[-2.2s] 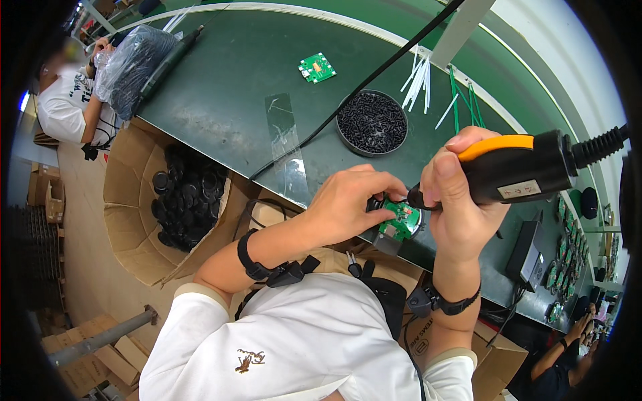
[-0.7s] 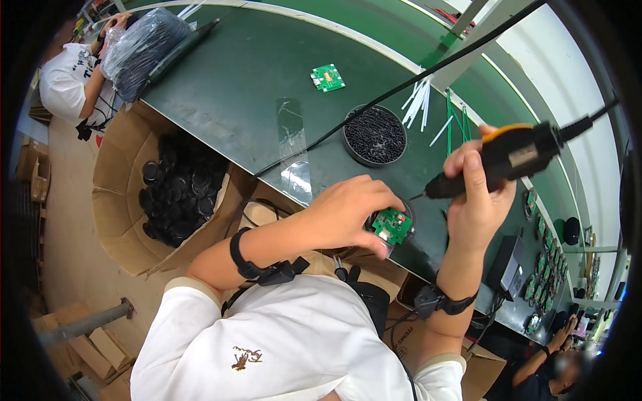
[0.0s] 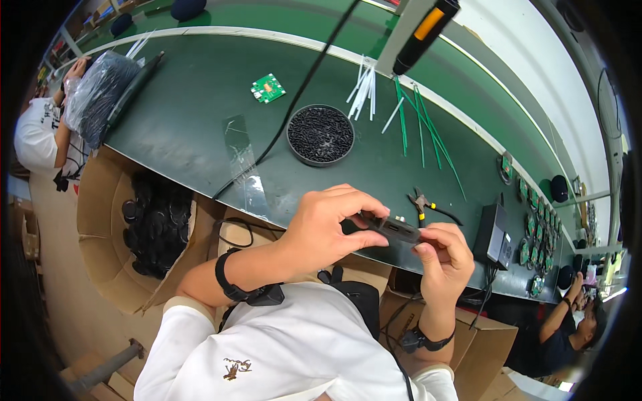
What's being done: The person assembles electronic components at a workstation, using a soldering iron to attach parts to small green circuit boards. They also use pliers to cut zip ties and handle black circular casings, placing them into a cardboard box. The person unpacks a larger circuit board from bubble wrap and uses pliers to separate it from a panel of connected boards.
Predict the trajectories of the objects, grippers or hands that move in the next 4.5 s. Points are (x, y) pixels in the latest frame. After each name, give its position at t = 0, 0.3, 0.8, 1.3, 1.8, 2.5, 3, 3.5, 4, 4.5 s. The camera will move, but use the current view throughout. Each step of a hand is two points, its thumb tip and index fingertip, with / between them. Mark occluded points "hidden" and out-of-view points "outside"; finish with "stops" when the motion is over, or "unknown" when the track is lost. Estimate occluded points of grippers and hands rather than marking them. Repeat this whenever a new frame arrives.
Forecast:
round casing with fitted green circuit board: (391, 230) (401, 236) (541, 246) (545, 255) hidden hidden hidden hidden hidden hidden
dark blue round speaker body: (188, 7) (188, 7) (188, 7) (188, 7) (188, 7) (188, 7) (222, 1) (220, 5) (278, 215) (346, 211)
black and yellow cutting pliers: (424, 207) (424, 207) (424, 207) (424, 207) (424, 207) (424, 207) (424, 207) (424, 207) (420, 209) (398, 257)
white zip tie: hidden hidden hidden hidden outside outside outside outside (394, 245) (426, 247)
left hand: (375, 239)/(379, 215) (385, 241)/(395, 220) (350, 218)/(358, 210) (351, 216)/(359, 212) (359, 223)/(363, 217) (229, 90)/(217, 90) (223, 6)/outside (232, 17)/outside (304, 271)/(328, 215) (365, 250)/(389, 219)
right hand: (413, 242)/(420, 231) (424, 247)/(432, 243) (541, 264)/(544, 263) (545, 259)/(546, 260) (547, 230)/(546, 231) (373, 228)/(378, 228) (349, 258)/(365, 239) (348, 258)/(364, 242) (423, 230)/(444, 212) (396, 270)/(412, 254)

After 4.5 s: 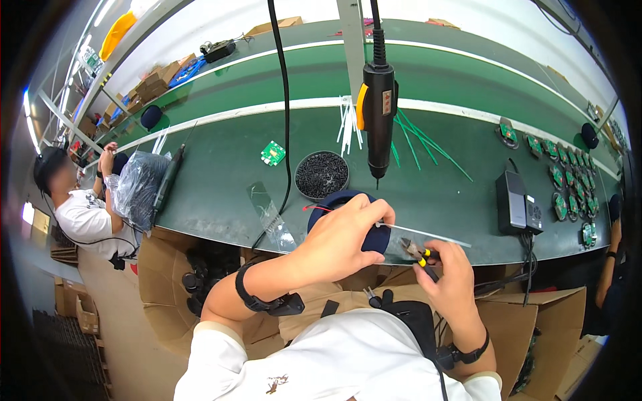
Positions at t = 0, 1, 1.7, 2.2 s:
dark blue round speaker body: (348, 227) (348, 227) (350, 232) (452, 213)
black and yellow cutting pliers: (422, 258) (402, 246) (441, 205) (441, 205)
white zip tie: (425, 235) (433, 227) (370, 155) (351, 149)
left hand: (378, 256)/(387, 222) (385, 243)/(383, 223) (343, 202)/(343, 199) (347, 181)/(349, 179)
right hand: (421, 269)/(431, 249) (401, 253)/(402, 232) (380, 278)/(371, 232) (477, 279)/(506, 232)

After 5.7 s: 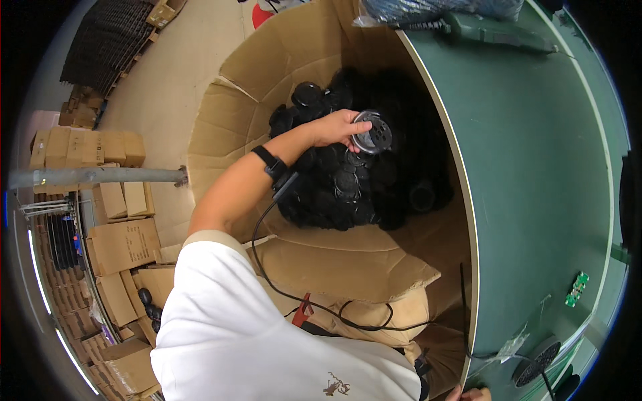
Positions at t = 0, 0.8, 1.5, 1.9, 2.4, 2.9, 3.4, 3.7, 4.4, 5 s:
round dark plastic casing with tab: (371, 132) outside outside (516, 378) (527, 343) (529, 336) hidden hidden outside outside
left hand: (370, 126)/(373, 135) (412, 358)/(426, 361) (460, 375)/(452, 400) (489, 270)/(512, 277) (472, 249)/(510, 252) (466, 247)/(510, 250) unknown
right hand: (463, 382)/(465, 400) outside outside outside unknown

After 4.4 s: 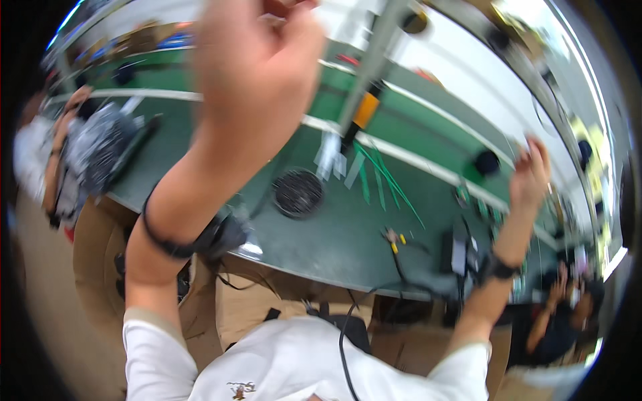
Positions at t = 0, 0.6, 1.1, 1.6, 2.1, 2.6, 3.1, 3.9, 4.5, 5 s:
round dark plastic casing with tab: (172, 210) (180, 216) (229, 247) (339, 260) (355, 259) (351, 261) (348, 262) (312, 273) (321, 268) (327, 256)
bunch of round dark plastic casings: hidden hidden hidden hidden hidden (178, 274) (174, 265) (188, 181) stops
left hand: (312, 35)/(323, 18) (209, 236)/(198, 207) (230, 243)/(234, 245) (116, 233)/(118, 232) (185, 290)/(178, 291) (180, 277)/(181, 282) (175, 259)/(175, 260) (185, 195)/(182, 187) (160, 203)/(169, 183) (317, 256)/(317, 248)
right hand: (534, 149)/(533, 137) (354, 292)/(354, 286) (323, 272)/(322, 258) (359, 253)/(361, 238) (366, 261)/(378, 246) (369, 258)/(384, 246) (358, 260)/(371, 249) (334, 268)/(337, 254) (335, 263)/(339, 250) (339, 253)/(345, 234)

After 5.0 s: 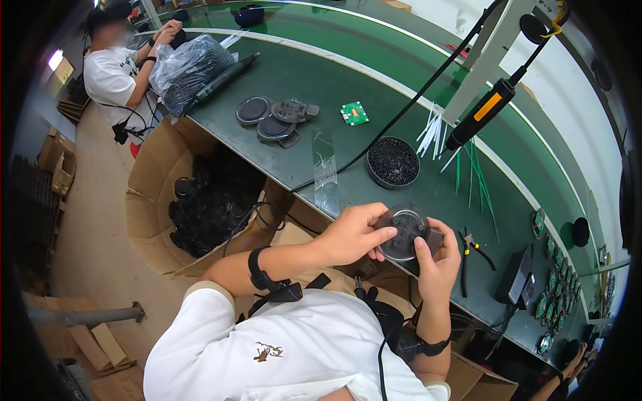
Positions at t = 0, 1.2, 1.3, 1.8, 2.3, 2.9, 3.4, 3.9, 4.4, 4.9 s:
round dark plastic casing with tab: (405, 235) (402, 231) (403, 232) (402, 234) (403, 236) (408, 233) (403, 245) (405, 247) (409, 251) (408, 252)
small green circuit board: (353, 113) (364, 124) (364, 123) (375, 229) (437, 241) (417, 252) (424, 241) (409, 247) hidden hidden
left hand: (394, 232)/(396, 225) (359, 122)/(353, 112) (358, 121)/(353, 112) (373, 221)/(371, 213) (401, 258)/(407, 234) (405, 249)/(411, 241) (391, 272)/(412, 215) (383, 273)/(408, 246) (402, 258)/(409, 235) (399, 256)/(407, 236)
right hand: (416, 237)/(428, 219) (416, 239)/(428, 216) (418, 240)/(430, 217) (411, 254)/(427, 249) (437, 249)/(453, 228) (425, 263)/(433, 237) (431, 245)/(438, 231) (415, 257)/(425, 237) (410, 260)/(415, 240) (411, 260)/(416, 242)

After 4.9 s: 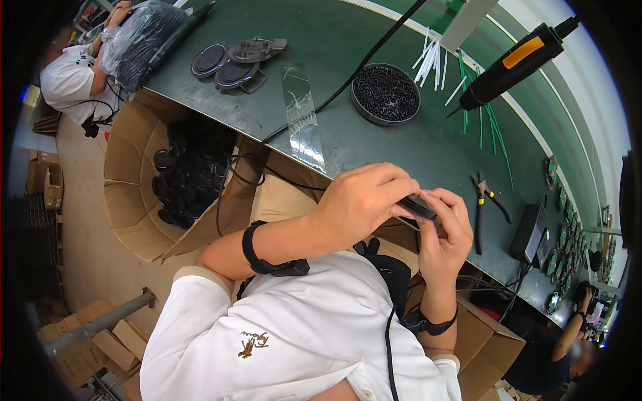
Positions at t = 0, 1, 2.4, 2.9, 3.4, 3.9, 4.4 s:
black and orange electric screwdriver: (512, 66) (512, 66) (512, 66) (503, 54) (553, 115) (559, 141) (539, 133)
round dark plastic casing with tab: (414, 206) (412, 199) (404, 184) (404, 184) (404, 184) (405, 188) (407, 188)
left hand: (403, 212)/(412, 187) (397, 198)/(413, 183) (397, 127)/(396, 114) (394, 101)/(390, 97) (390, 100)/(389, 99) (394, 167)/(398, 159) (399, 176)/(403, 165)
right hand: (418, 215)/(423, 193) (421, 208)/(424, 187) (476, 109)/(500, 93) (467, 60)/(473, 44) (497, 112)/(488, 71) (497, 112)/(497, 100) (471, 116)/(482, 98)

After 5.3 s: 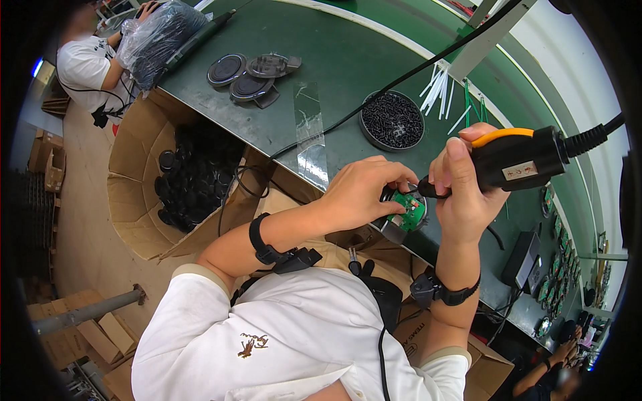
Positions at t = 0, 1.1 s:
right hand: (446, 141)/(464, 129) (434, 149)/(456, 142)

